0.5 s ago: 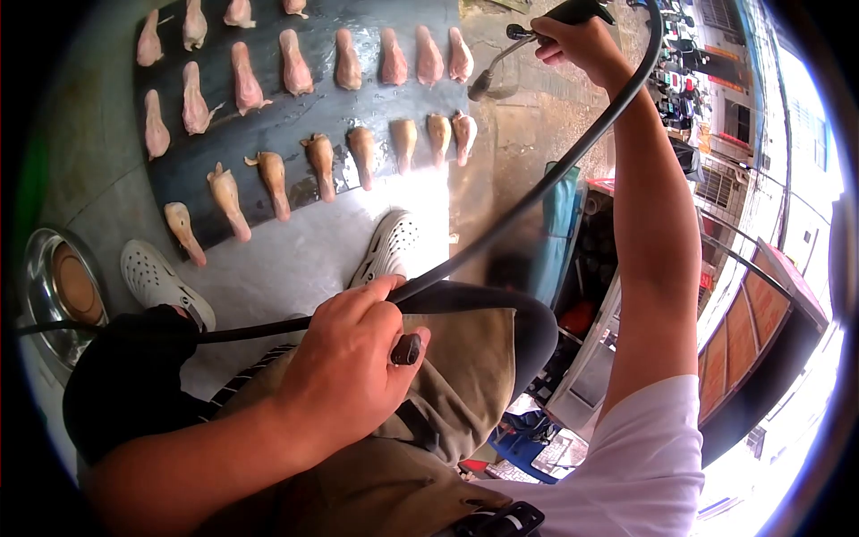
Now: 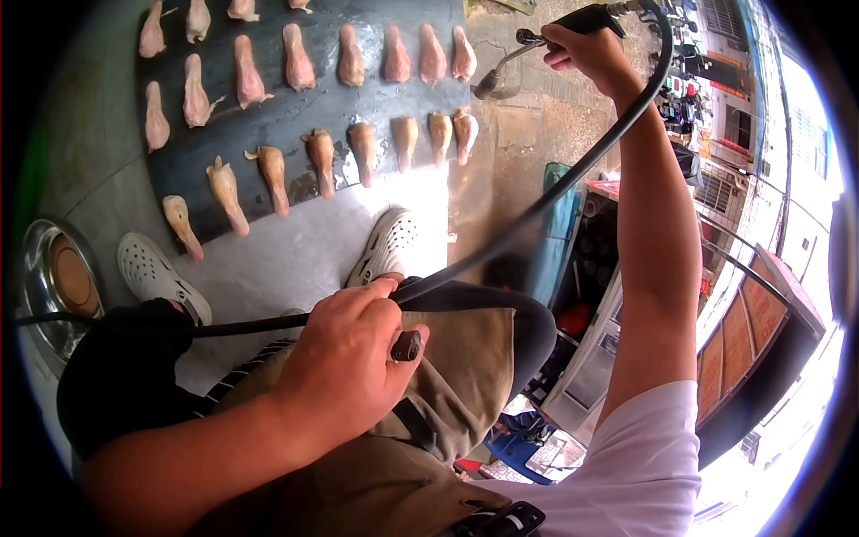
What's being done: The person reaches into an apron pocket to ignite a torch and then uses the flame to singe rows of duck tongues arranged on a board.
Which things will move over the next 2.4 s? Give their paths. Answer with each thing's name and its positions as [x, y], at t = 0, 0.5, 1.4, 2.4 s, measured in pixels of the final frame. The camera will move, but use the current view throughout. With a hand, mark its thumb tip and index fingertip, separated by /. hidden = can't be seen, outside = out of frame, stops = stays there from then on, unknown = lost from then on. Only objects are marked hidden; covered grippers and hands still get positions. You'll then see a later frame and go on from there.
gas torch with black handle and hose: [580, 21] [587, 30] [588, 49] [603, 94]
small dark lighter: [407, 346] [407, 349] [406, 351] [410, 381]
left hand: [417, 340]/[386, 338] [419, 339]/[388, 341] [417, 342]/[389, 347] [417, 381]/[388, 379]
right hand: [545, 30]/[546, 37] [556, 37]/[556, 42] [558, 52]/[557, 56] [572, 87]/[566, 89]

